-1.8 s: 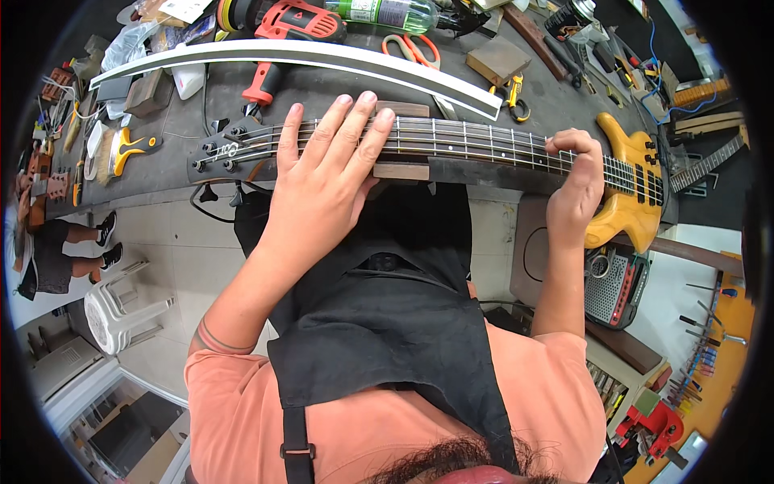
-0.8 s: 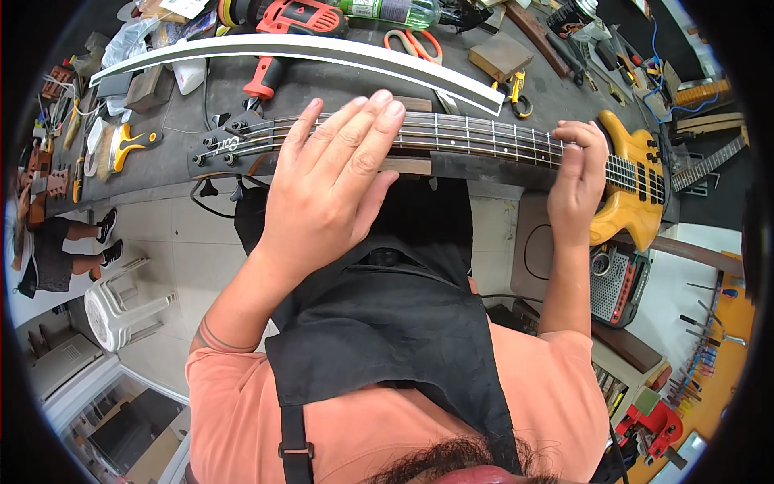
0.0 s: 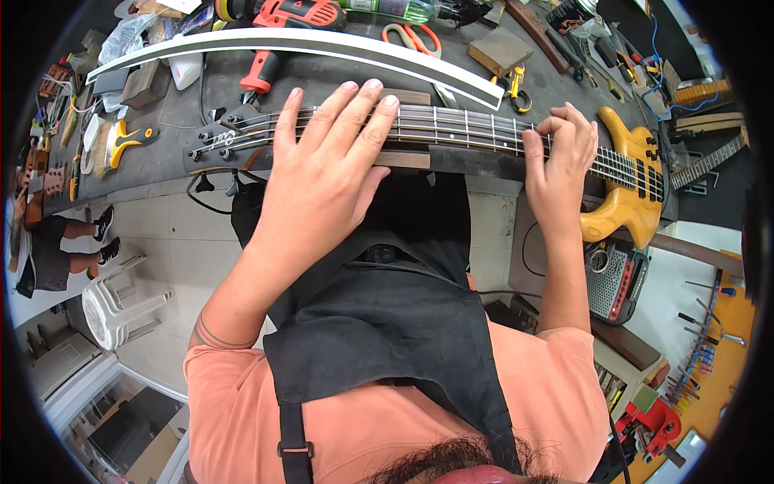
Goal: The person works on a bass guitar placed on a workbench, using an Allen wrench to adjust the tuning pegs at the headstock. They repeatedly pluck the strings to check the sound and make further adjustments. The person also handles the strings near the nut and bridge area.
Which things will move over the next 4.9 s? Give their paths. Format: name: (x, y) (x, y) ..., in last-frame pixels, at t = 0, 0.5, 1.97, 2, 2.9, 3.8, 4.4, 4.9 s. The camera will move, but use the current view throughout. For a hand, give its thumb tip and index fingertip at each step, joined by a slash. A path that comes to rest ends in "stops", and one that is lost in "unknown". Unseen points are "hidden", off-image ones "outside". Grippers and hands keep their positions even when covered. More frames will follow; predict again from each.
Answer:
left hand: (371, 170)/(393, 102) (358, 165)/(379, 100) (358, 164)/(389, 105) (360, 164)/(389, 105) (377, 162)/(399, 107) (397, 157)/(407, 105) (388, 175)/(399, 106) (397, 155)/(400, 120)
right hand: (533, 128)/(545, 128) (539, 127)/(549, 126) (549, 117)/(552, 123) (557, 113)/(556, 121) (569, 135)/(566, 132) (562, 127)/(571, 122) (580, 114)/(574, 117) (592, 139)/(583, 134)

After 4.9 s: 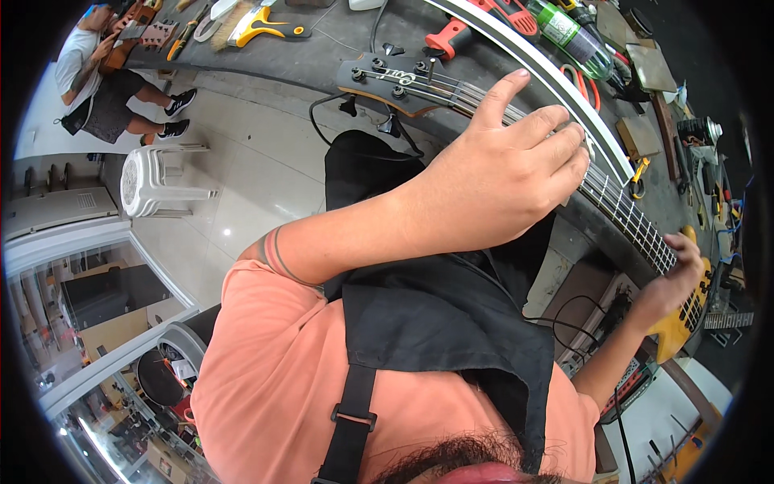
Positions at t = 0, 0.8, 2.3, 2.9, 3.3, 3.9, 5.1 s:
yellow wooden bass guitar: (614, 208) (614, 208) (614, 208) (614, 208) (608, 192) hidden (644, 396)
metal Allen wrench: (432, 69) (432, 69) (432, 69) hidden hidden hidden outside
left hand: (560, 185)/(575, 159) (530, 182)/(565, 146) (562, 196)/(591, 160) (531, 199)/(563, 175) (463, 131)/(479, 104) unknown
right hand: (676, 252)/(670, 244) (681, 240)/(669, 230) (651, 226)/(660, 223) (652, 220)/(657, 219) (613, 213)/(626, 177) unknown

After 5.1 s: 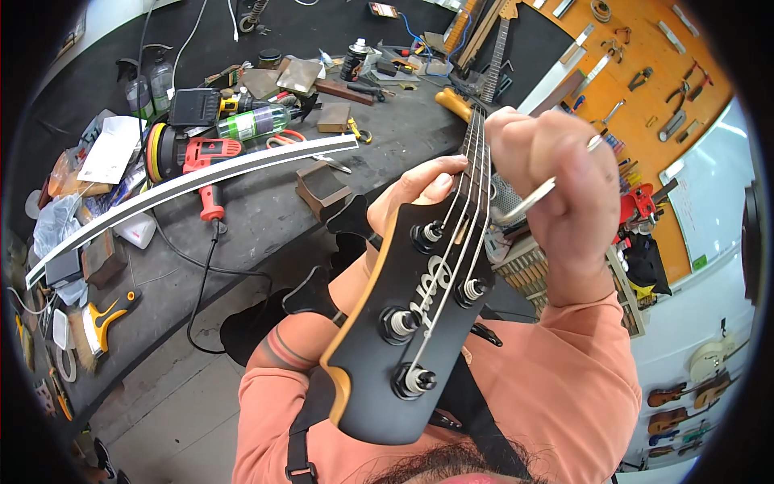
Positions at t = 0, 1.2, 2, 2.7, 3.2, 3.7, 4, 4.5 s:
yellow wooden bass guitar: (476, 157) (470, 168) (485, 165) (455, 175) (436, 175) (434, 175) (439, 178) (438, 169)
metal Allen wrench: (541, 192) (480, 135) (502, 114) (465, 179) (444, 180) (441, 175) (424, 168) (388, 174)
left hand: (444, 184)/(456, 165) (452, 199)/(456, 171) (467, 174)/(469, 148) (431, 223)/(435, 212) (422, 238)/(412, 224) (426, 239)/(416, 217) (438, 219)/(435, 200) (439, 210)/(446, 188)
right hand: (571, 140)/(552, 198) (513, 131)/(486, 156) (538, 102)/(504, 135) (483, 176)/(468, 182) (457, 178)/(448, 185) (464, 171)/(452, 183) (493, 155)/(473, 174) (496, 141)/(478, 163)

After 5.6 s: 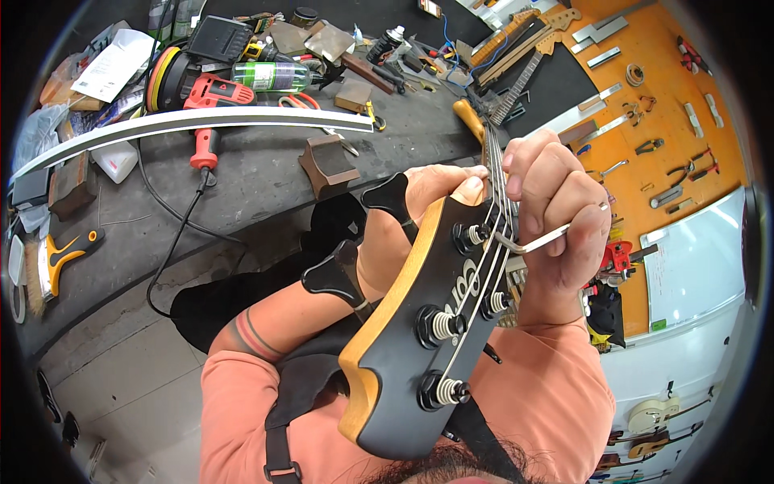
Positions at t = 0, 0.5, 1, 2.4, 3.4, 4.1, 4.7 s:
yellow wooden bass guitar: (495, 169) (493, 168) (487, 164) (365, 127) (357, 146) stops
metal Allen wrench: (550, 236) (525, 232) (503, 239) (257, 144) (260, 191) hidden hidden
left hand: (473, 201)/(477, 182) (469, 191)/(472, 179) (464, 192)/(469, 177) (295, 182)/(301, 188) (289, 251)/(288, 221) (244, 189)/(239, 173) (239, 187)/(237, 172)
right hand: (598, 218)/(544, 235) (529, 229)/(521, 230) (537, 266)/(496, 232) (239, 152)/(245, 157) (313, 196)/(296, 158) (312, 200)/(298, 161) (309, 200)/(301, 162)

